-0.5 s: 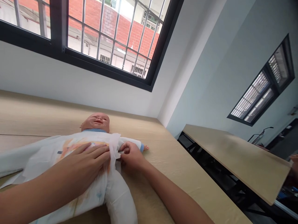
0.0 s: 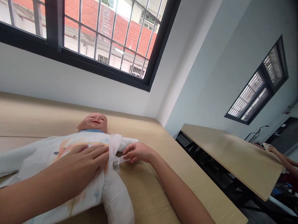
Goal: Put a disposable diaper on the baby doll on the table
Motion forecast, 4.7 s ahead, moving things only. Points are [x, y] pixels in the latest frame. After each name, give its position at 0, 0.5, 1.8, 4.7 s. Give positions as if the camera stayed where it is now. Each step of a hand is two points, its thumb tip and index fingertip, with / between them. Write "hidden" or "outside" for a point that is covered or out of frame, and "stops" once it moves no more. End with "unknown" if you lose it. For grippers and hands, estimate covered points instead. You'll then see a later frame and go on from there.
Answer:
white printed disposable diaper: [83, 174] [85, 168] [78, 173] [77, 178]
right hand: [123, 159]/[124, 155] [122, 162]/[123, 161] [124, 161]/[128, 160] [102, 156]/[94, 158]

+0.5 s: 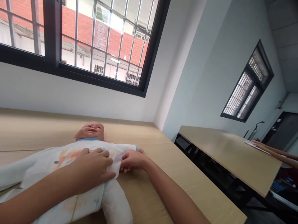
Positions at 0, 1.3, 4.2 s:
white printed disposable diaper: [81, 177] [75, 183] [74, 187]
right hand: [119, 169]/[120, 168] [121, 167]/[125, 166] [98, 163]/[91, 166]

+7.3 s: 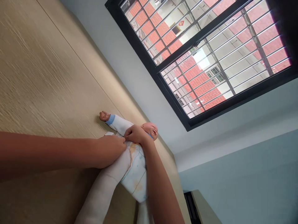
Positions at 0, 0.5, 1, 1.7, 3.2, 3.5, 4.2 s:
white printed disposable diaper: [135, 169] [136, 171] [138, 174] [134, 174] [140, 174] stops
left hand: [119, 163]/[119, 156] [133, 153]/[126, 156] [127, 148]/[122, 154] [117, 141]/[116, 139] [139, 138]/[142, 138] [140, 139]/[141, 140] [143, 150]/[141, 147]
right hand: [127, 140]/[126, 141] [126, 136]/[128, 137] [132, 145]/[128, 154] [127, 148]/[126, 156] [146, 154]/[144, 148] [141, 152]/[142, 147] [145, 148]/[144, 144]

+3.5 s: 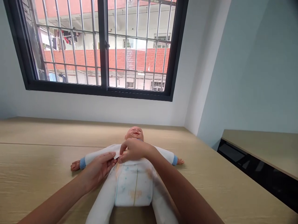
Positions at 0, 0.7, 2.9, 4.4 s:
white printed disposable diaper: [134, 180] [135, 180] [139, 174] [139, 178]
left hand: [117, 154]/[117, 153] [122, 160]/[123, 158] [121, 167]/[124, 158] [119, 163]/[115, 165]
right hand: [120, 164]/[121, 158] [126, 156]/[124, 153] [151, 161]/[155, 175] [152, 161]/[155, 175]

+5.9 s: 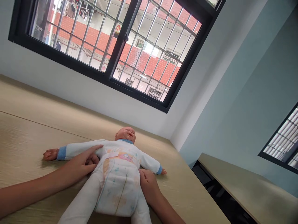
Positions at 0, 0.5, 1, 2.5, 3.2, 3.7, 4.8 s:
left hand: [98, 162]/[103, 147] [100, 158]/[104, 152] [102, 167]/[92, 169] [104, 167]/[87, 174] [104, 166]/[87, 173] [103, 167]/[86, 174] [98, 166]/[98, 160]
right hand: [138, 168]/[139, 183] [138, 168]/[138, 183] [137, 169]/[137, 183] [138, 169]/[140, 182] [138, 169]/[139, 183] [137, 168]/[140, 182] [144, 197]/[144, 178]

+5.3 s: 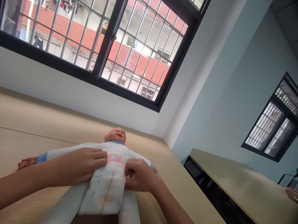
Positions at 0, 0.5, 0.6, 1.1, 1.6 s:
white printed disposable diaper: [107, 183] [109, 179] [106, 181] [104, 176] [104, 175]
left hand: [93, 168]/[98, 173] [93, 164]/[97, 157] [94, 165]/[99, 152] unknown
right hand: [125, 183]/[129, 178] [134, 171]/[134, 166] [129, 171]/[129, 165] [121, 164]/[126, 162] [124, 161]/[126, 159]

